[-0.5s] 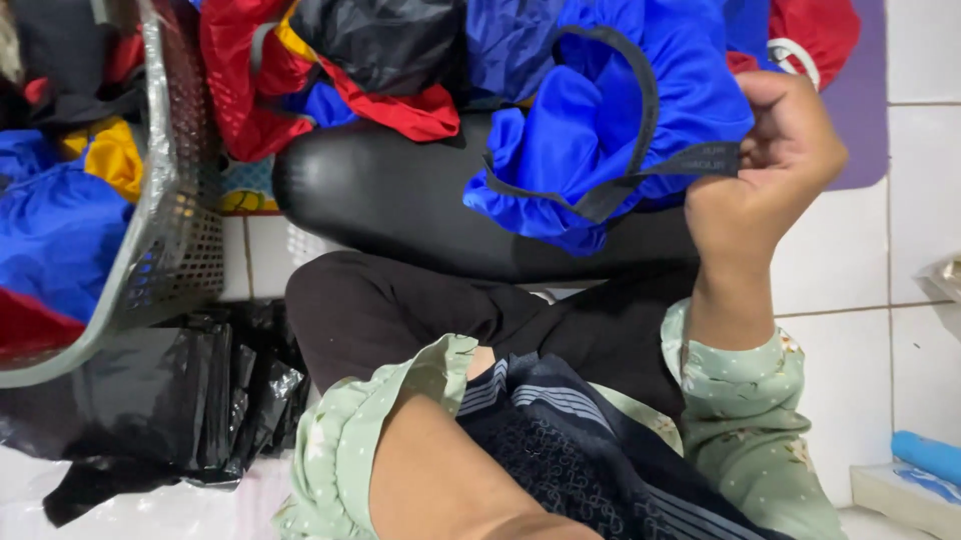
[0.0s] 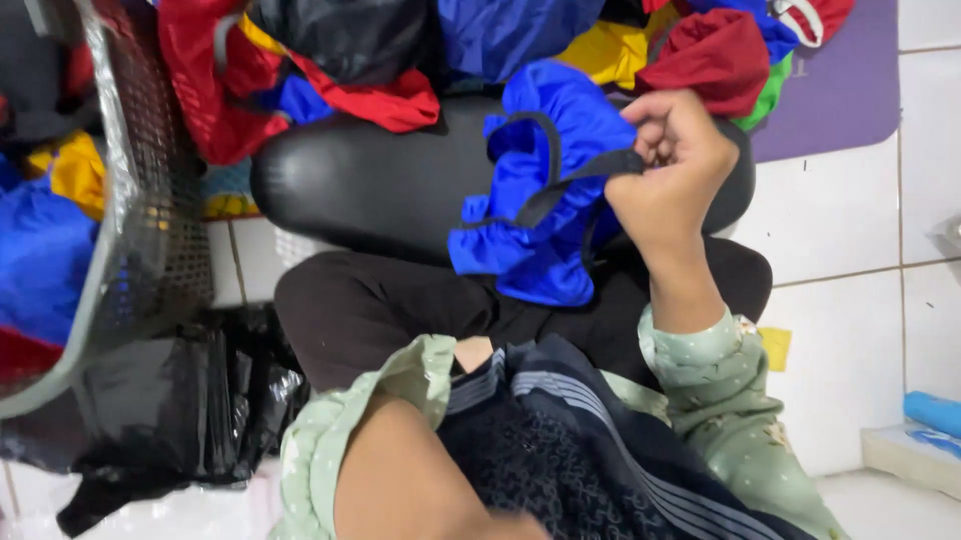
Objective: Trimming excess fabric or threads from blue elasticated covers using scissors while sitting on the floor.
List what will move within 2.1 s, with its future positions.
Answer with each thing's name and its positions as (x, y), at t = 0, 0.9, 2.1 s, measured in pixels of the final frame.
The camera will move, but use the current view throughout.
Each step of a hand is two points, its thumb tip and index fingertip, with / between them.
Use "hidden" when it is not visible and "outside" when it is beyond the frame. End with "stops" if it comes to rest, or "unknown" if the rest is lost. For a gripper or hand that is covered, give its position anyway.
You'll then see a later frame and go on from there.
blue cover with black elastic trim: (544, 183) (448, 272) (526, 183)
left hand: outside (382, 289)/(371, 280) (156, 113)/(145, 114)
right hand: (623, 136)/(624, 124) (574, 280)/(544, 260) (844, 132)/(830, 126)

